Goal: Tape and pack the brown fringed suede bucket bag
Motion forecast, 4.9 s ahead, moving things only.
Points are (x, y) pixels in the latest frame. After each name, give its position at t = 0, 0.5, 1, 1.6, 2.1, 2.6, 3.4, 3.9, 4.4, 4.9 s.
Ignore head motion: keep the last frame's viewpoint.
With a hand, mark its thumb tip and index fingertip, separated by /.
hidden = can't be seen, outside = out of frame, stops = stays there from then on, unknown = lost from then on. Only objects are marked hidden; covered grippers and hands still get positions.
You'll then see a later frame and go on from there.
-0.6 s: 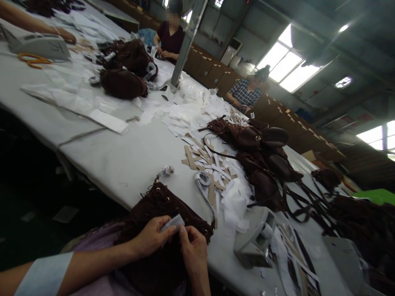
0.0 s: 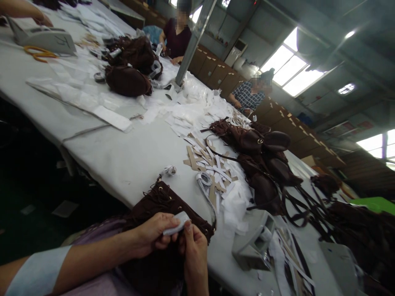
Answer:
white paper-wrapped bag tassel: (176, 224) (174, 221) (175, 225) (174, 232) (172, 231) (174, 228) (176, 229) stops
strip of clear tape: hidden hidden hidden hidden (269, 259) (272, 255) (243, 290) (177, 239) (173, 240) hidden
left hand: (181, 219)/(178, 227) (177, 217)/(176, 224) (181, 225)/(176, 233) (176, 235)/(169, 244) (174, 235)/(167, 246) (172, 229)/(167, 236) (178, 232)/(171, 241) (178, 237)/(172, 243) (178, 232)/(173, 239) (178, 226)/(172, 238)
right hand: (188, 221)/(181, 237) (190, 233)/(190, 229) (188, 226)/(198, 220) (185, 218)/(198, 215) (277, 267)/(268, 268) (274, 264)/(274, 269) (242, 273)/(239, 279) (179, 239)/(175, 247) (178, 234)/(175, 245) (189, 240)/(189, 237)

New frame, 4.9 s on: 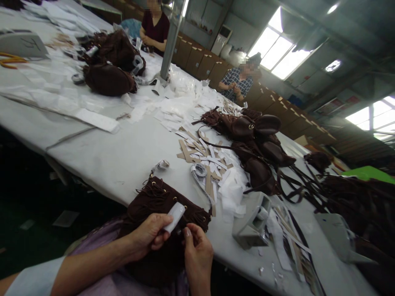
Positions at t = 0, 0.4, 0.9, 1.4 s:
left hand: (174, 217)/(170, 229) (177, 221)/(174, 231) (179, 226)/(176, 239) (184, 213)/(183, 222)
right hand: (187, 229)/(187, 226) (180, 237)/(184, 226) (178, 229)/(190, 218) (176, 232)/(189, 216)

